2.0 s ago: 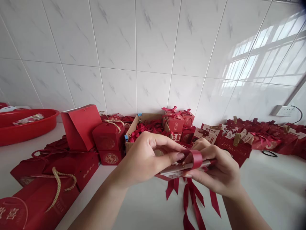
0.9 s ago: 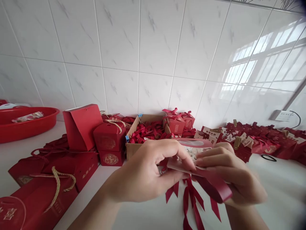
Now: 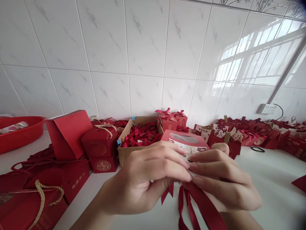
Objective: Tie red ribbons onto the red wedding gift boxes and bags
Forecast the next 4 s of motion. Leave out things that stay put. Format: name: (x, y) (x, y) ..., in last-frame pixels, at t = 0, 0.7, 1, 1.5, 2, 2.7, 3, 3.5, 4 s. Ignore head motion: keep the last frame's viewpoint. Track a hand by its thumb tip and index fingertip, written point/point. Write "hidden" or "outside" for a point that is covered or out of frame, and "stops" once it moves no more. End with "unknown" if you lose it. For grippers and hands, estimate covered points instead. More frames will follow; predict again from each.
red gift bag with wedding card attached: (185, 147) (183, 161) (177, 160) (174, 167) (173, 165) (172, 168) (172, 173) (170, 169) (170, 170)
short red ribbon loop with gold pin: (205, 203) (205, 169) (199, 165) (195, 156) (189, 150) (189, 150) (190, 149) (184, 143) (184, 147)
left hand: (170, 174)/(195, 182) (170, 163)/(187, 153) (168, 156)/(176, 150) (169, 154)/(172, 141) (167, 150)/(167, 145) (167, 148)/(168, 143) (170, 150)/(171, 140) (167, 146)/(166, 135) (168, 150)/(169, 139)
right hand: (193, 177)/(190, 185) (184, 166)/(180, 151) (183, 161)/(175, 151) (179, 154)/(172, 149) (175, 153)/(171, 148) (176, 150)/(176, 148) (176, 149)/(176, 148) (174, 149)/(175, 137) (175, 149)/(176, 143)

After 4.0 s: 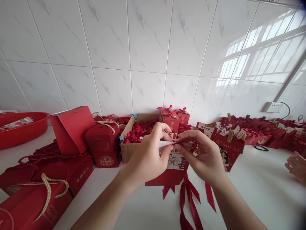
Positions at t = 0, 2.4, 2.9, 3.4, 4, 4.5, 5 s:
red gift bag with wedding card attached: (172, 166) (220, 172) stops
plain red gift bag: (75, 130) (75, 130) (91, 128) (112, 126) (155, 158) (163, 154) (167, 157)
left hand: (171, 146)/(172, 135) (97, 115)/(84, 112) unknown
right hand: (178, 145)/(179, 139) (232, 123)/(235, 120) unknown

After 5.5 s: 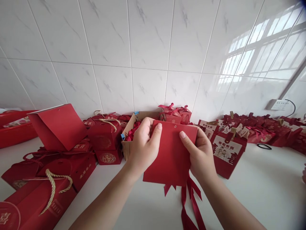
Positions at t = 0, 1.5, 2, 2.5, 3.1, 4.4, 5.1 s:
plain red gift bag: (170, 154) (221, 131) (216, 133) (208, 135) (206, 134) (201, 139) (186, 158)
white illustrated wedding card: hidden hidden hidden hidden hidden (142, 113) (149, 121)
cardboard box of red ribbons: (131, 132) (146, 134) (147, 135) (145, 136) (142, 137) stops
long red satin ribbon: hidden hidden hidden hidden hidden (151, 166) (154, 189)
left hand: (163, 123)/(160, 132) (149, 147)/(145, 143) (147, 144)/(145, 141) unknown
right hand: (182, 133)/(182, 130) (245, 117)/(252, 120) (239, 118)/(245, 121) (231, 119)/(239, 123) (229, 120)/(236, 122) (219, 121)/(223, 122) (190, 129)/(191, 129)

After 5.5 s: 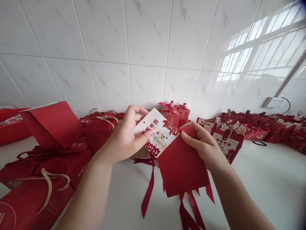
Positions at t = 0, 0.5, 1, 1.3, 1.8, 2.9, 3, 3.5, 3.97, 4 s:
plain red gift bag: (183, 162) (181, 154) (182, 156) (182, 156) (181, 158) (177, 160) (178, 159) (176, 160) (185, 152) (188, 149)
white illustrated wedding card: (156, 132) (169, 127) (178, 132) (179, 135) (179, 138) (179, 141) (179, 140) (178, 141) (186, 135) (190, 133)
left hand: (154, 133)/(149, 116) (159, 116)/(158, 118) (172, 124)/(164, 119) (173, 126)/(167, 117) (175, 128)/(171, 122) (175, 129)/(173, 124) (175, 130)/(173, 123) (174, 130)/(172, 124) (156, 117)/(155, 109) (151, 116)/(151, 109)
right hand: (182, 131)/(180, 129) (191, 123)/(188, 117) (196, 122)/(192, 113) (198, 122)/(194, 111) (197, 122)/(195, 110) (188, 126)/(189, 125) (188, 125)/(189, 125) (187, 126)/(188, 125) (192, 124)/(200, 121) (196, 122)/(205, 119)

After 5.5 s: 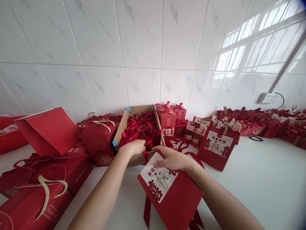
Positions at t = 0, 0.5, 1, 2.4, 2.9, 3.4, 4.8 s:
plain red gift bag: (173, 194) (173, 195) (173, 194) (173, 193) (173, 193) (173, 193) (158, 169)
white illustrated wedding card: (159, 177) (158, 182) (158, 181) (158, 180) (158, 180) (158, 180) (161, 160)
left hand: (147, 149)/(144, 148) (144, 153)/(148, 144) (145, 149)/(142, 141) (149, 150)/(147, 140) (149, 150)/(145, 142) unknown
right hand: (155, 166)/(151, 150) (153, 171)/(149, 154) (154, 170)/(148, 153) (153, 169)/(147, 153) (154, 168)/(148, 154) (153, 168)/(148, 151) (176, 131)/(170, 129)

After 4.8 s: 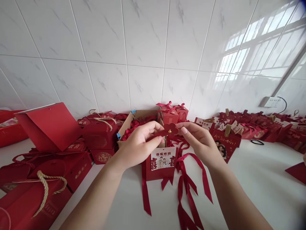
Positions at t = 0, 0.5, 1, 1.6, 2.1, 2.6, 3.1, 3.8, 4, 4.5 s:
short red ribbon loop with gold pin: (170, 130) (176, 140) (174, 150) (172, 149) (171, 145) (182, 159) (168, 163) (165, 163) (165, 163) (161, 146)
left hand: (162, 136)/(164, 136) (174, 146)/(175, 150) (175, 149)/(176, 155) (173, 140)/(172, 148) (168, 135)/(170, 147) (163, 151)/(161, 153) (159, 152)/(157, 160) (158, 153)/(153, 159) (156, 153)/(152, 158) (162, 151)/(157, 151)
right hand: (180, 130)/(174, 129) (182, 145)/(181, 138) (181, 154)/(173, 160) (175, 149)/(168, 152) (172, 148)/(168, 148) (178, 167)/(171, 171) (167, 155)/(163, 158) (164, 153)/(162, 154) (164, 150)/(163, 150) (161, 144)/(164, 145)

